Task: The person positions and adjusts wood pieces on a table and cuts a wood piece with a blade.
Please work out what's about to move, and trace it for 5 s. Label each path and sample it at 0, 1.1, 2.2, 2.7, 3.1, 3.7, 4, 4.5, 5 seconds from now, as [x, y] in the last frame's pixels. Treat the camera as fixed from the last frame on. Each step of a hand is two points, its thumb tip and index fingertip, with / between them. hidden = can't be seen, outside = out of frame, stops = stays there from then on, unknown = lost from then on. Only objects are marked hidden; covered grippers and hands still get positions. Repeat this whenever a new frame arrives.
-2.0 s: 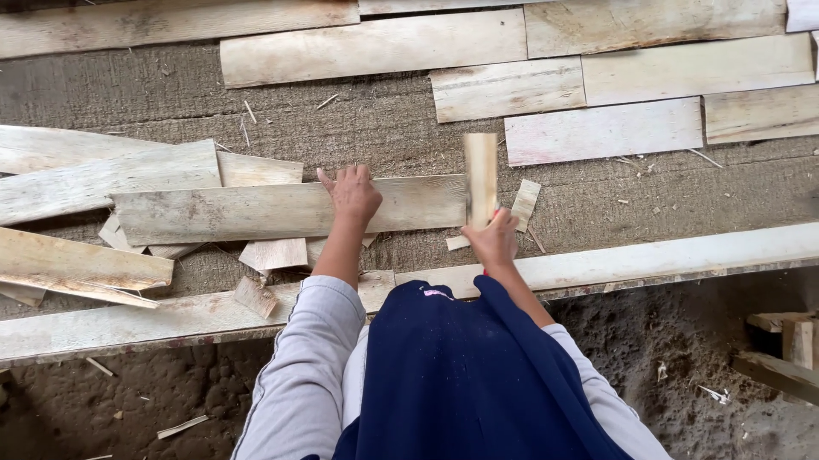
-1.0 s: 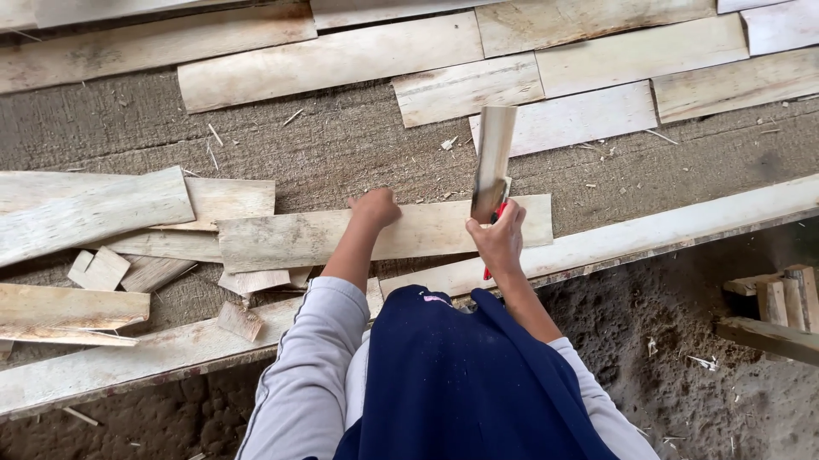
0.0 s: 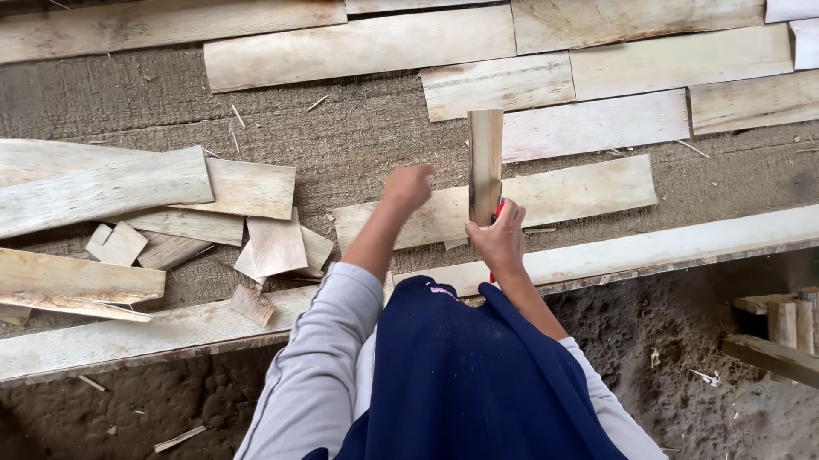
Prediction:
long pale wood veneer strip: [504, 198] [514, 206] [509, 205] [509, 205] [524, 203] [526, 214] [524, 214] [501, 204] [496, 204]
short wooden straightedge slat: [485, 167] [395, 210] [376, 211] [435, 196] [492, 208] [498, 210] [501, 208] [485, 208] [483, 207]
red utility knife: [496, 222] [421, 240] hidden [444, 249] [505, 254] [514, 248] [517, 247] hidden hidden
left hand: [427, 182]/[437, 174] [363, 216]/[369, 203] [364, 214]/[365, 188] [416, 212]/[422, 173] [474, 235]/[480, 190] [463, 217]/[464, 202] [471, 214]/[471, 205] [455, 212]/[461, 187] [482, 231]/[477, 197]
right hand: [470, 229]/[503, 203] [401, 266]/[423, 234] [361, 263]/[389, 228] [413, 246]/[452, 218] [476, 262]/[509, 234] [490, 260]/[514, 233] [494, 263]/[517, 232] [482, 259]/[503, 229] [478, 256]/[500, 227]

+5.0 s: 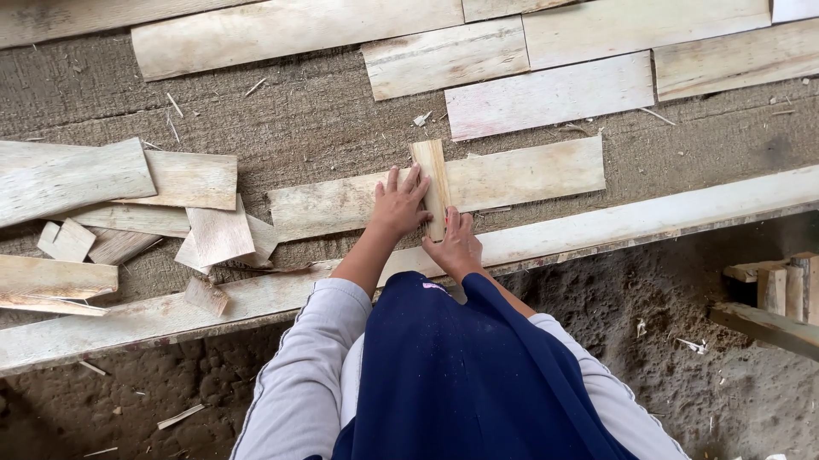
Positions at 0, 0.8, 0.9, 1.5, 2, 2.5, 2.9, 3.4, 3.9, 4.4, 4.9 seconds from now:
red utility knife: hidden [475, 218] [478, 216] [474, 207] [470, 199] [454, 198] [456, 195] [458, 206] [462, 248] [466, 253] [459, 211]
right hand: [426, 241]/[450, 210] [465, 214]/[472, 204] [468, 211]/[475, 200] [448, 204]/[450, 177] [458, 200]/[463, 181] [448, 205]/[457, 194] [448, 195]/[461, 188] [441, 189]/[453, 182] [444, 225]/[455, 218] [451, 244]/[461, 237] [444, 190]/[453, 182]

